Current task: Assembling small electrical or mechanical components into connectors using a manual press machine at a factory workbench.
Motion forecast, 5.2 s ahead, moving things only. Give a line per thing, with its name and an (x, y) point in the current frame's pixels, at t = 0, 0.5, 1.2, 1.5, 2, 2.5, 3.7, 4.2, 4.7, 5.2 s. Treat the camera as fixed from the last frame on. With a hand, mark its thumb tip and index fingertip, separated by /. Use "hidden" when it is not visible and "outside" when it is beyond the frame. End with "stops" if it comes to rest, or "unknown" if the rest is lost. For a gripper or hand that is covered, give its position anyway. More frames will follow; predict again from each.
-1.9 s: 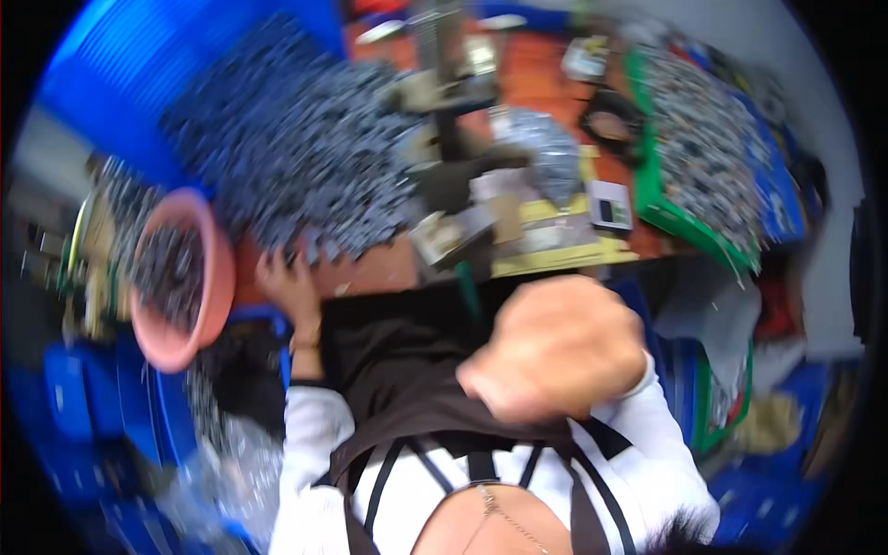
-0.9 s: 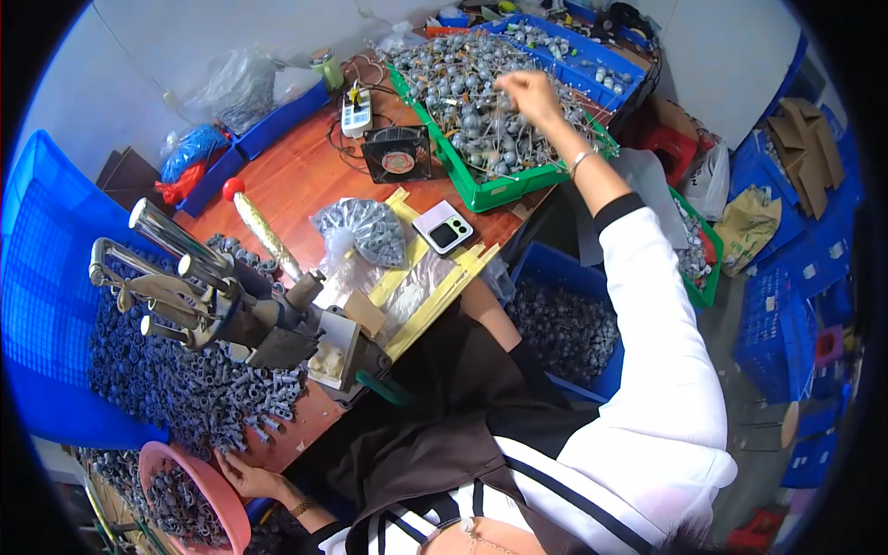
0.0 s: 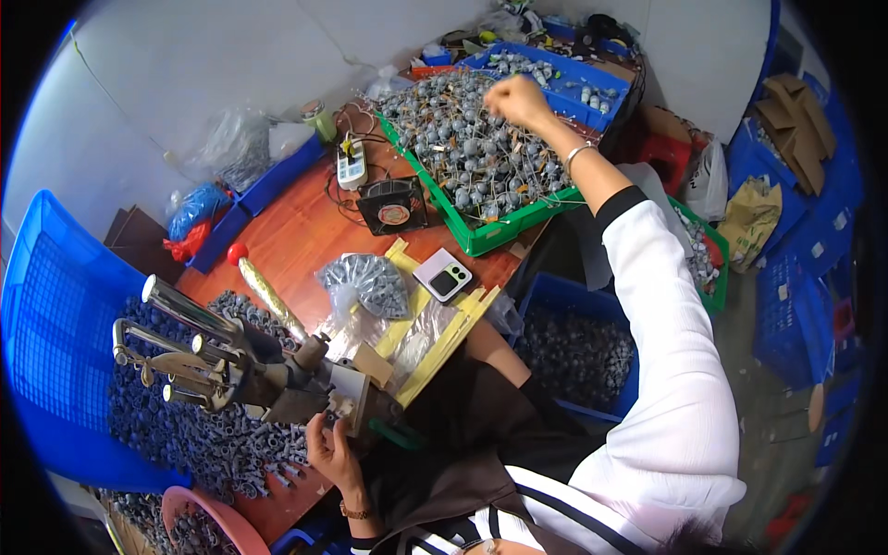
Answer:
grey ball with wire lead: hidden (497, 117) (410, 363) (401, 459) (387, 476) (364, 467) (348, 462) (354, 465) (346, 471) (369, 469)
grey plastic housing half: hidden hidden hidden hidden (290, 466) (270, 473) (320, 463) (320, 467) (339, 474) (331, 461)
left hand: (337, 420)/(323, 411) (343, 411)/(338, 405) (356, 402)/(336, 396) (361, 397)/(337, 390) (301, 467)/(283, 467) (274, 484)/(269, 477) (325, 471)/(316, 459) (327, 476)/(315, 465) (333, 479)/(332, 467) (302, 491)/(315, 471)
right hand: (486, 97)/(486, 101) (499, 93)/(485, 80) (487, 353)/(448, 344) (424, 465)/(420, 464) (391, 483)/(383, 492) (360, 465)/(356, 468) (355, 469)/(375, 467) (360, 471)/(379, 468) (348, 475)/(363, 476) (348, 441)/(344, 442)

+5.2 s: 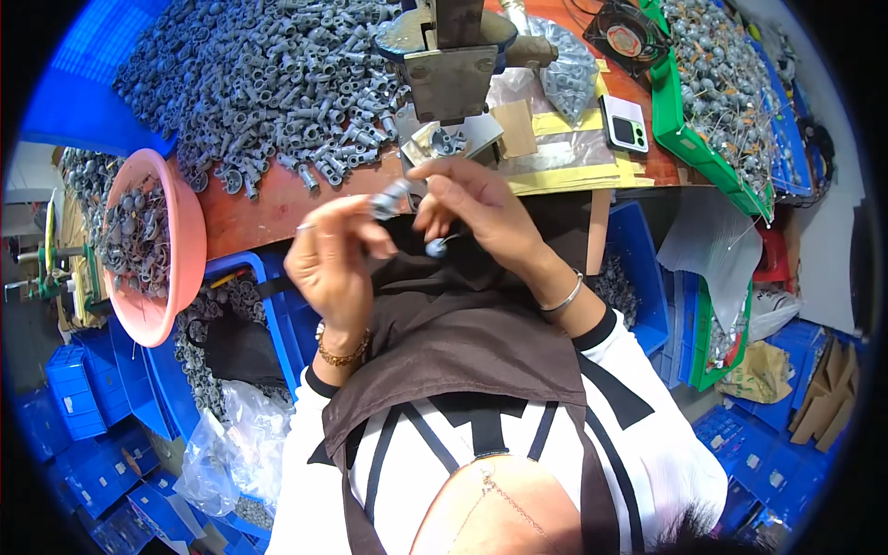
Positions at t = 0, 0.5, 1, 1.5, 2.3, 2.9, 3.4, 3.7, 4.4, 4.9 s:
grey ball with wire lead: (436, 239) (446, 209) (447, 148) (427, 140) (428, 206) hidden hidden hidden hidden hidden
grey plastic housing half: (393, 197) (438, 197) (438, 145) (420, 139) (425, 201) hidden hidden hidden hidden hidden
grey ball with wire lead: hidden hidden hidden hidden hidden (740, 99) (767, 55) (772, 59) (616, 272) (501, 281)
grey plastic housing half: hidden hidden hidden hidden hidden hidden hidden hidden (249, 195) (452, 140)
left hand: (325, 215)/(363, 198) (426, 205)/(389, 162) (439, 156)/(429, 138) (433, 156)/(425, 141) (437, 233)/(438, 235) (121, 243)/(109, 227) (251, 204)/(223, 189) (295, 177)/(265, 160) (268, 191)/(253, 181) (460, 157)/(449, 137)
right hand: (433, 187)/(420, 186) (441, 186)/(438, 180) (455, 163)/(458, 136) outside (698, 49)/(687, 41) (763, 85)/(752, 93) (779, 38)/(770, 42) (777, 55)/(769, 53) (671, 276)/(652, 273) (528, 286)/(510, 284)

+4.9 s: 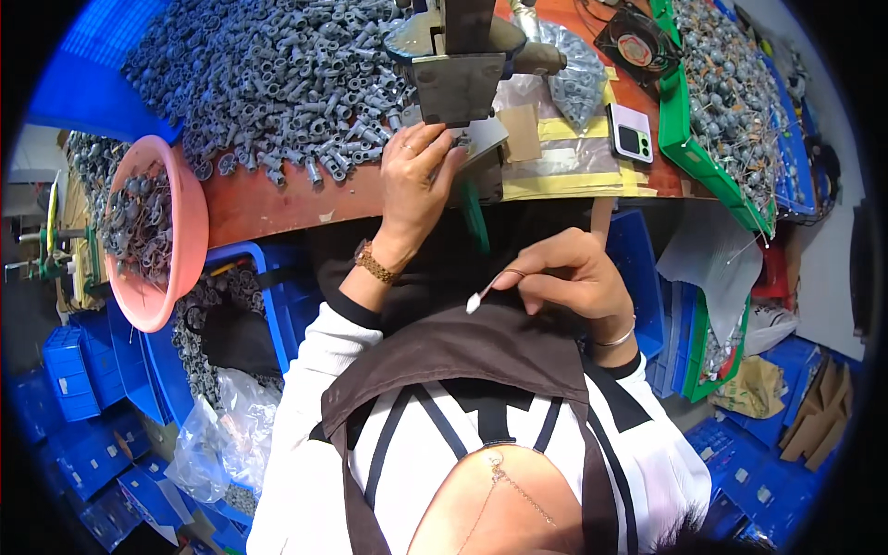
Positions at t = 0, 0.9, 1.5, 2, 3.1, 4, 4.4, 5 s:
press lever with red knob: (524, 17) (524, 17) (524, 17) (524, 17) (524, 17) outside (543, 162) outside
grey ball with wire lead: (497, 282) (402, 228) (378, 220) (452, 253) (442, 148) (432, 146) stops
grey plastic housing half: hidden (266, 186) (368, 193) (421, 195) (430, 145) (423, 146) (424, 143) (427, 139)
left hand: (463, 157)/(453, 137) (270, 187)/(265, 182) (345, 190)/(361, 186) (314, 216)/(330, 174) (425, 160)/(418, 146) (429, 159)/(426, 142) (412, 159)/(415, 143) (393, 162)/(415, 143)
right hand: (523, 288)/(506, 286) (409, 230)/(407, 252) (382, 221)/(406, 231) (423, 190)/(415, 195) (451, 169)/(457, 141) outside (601, 212)/(635, 200) (758, 134)/(756, 133)

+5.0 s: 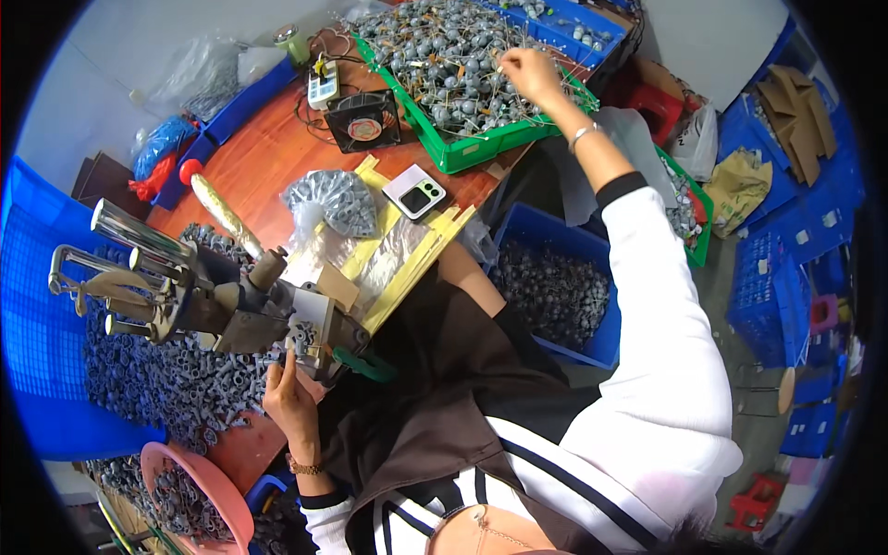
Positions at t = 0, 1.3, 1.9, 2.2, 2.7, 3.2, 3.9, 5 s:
grey ball with wire lead: hidden (486, 58) (413, 359) (376, 418) (363, 445) (344, 398) (334, 395) (314, 384)
grey plastic housing half: hidden hidden (215, 436) (278, 376) (310, 332) stops
left hand: (293, 373)/(293, 351) (176, 508)/(166, 505) (221, 432)/(214, 426) (277, 374)/(276, 373) (331, 327)/(313, 318) (233, 380)/(224, 375) (260, 399)/(246, 397) (301, 394)/(281, 386)
right hand: (500, 66)/(501, 65) outside/(462, 1) (420, 332)/(416, 343) (396, 414)/(392, 421) (380, 442)/(371, 450) (353, 398)/(353, 413) (338, 390)/(343, 408) (327, 387)/(336, 386)

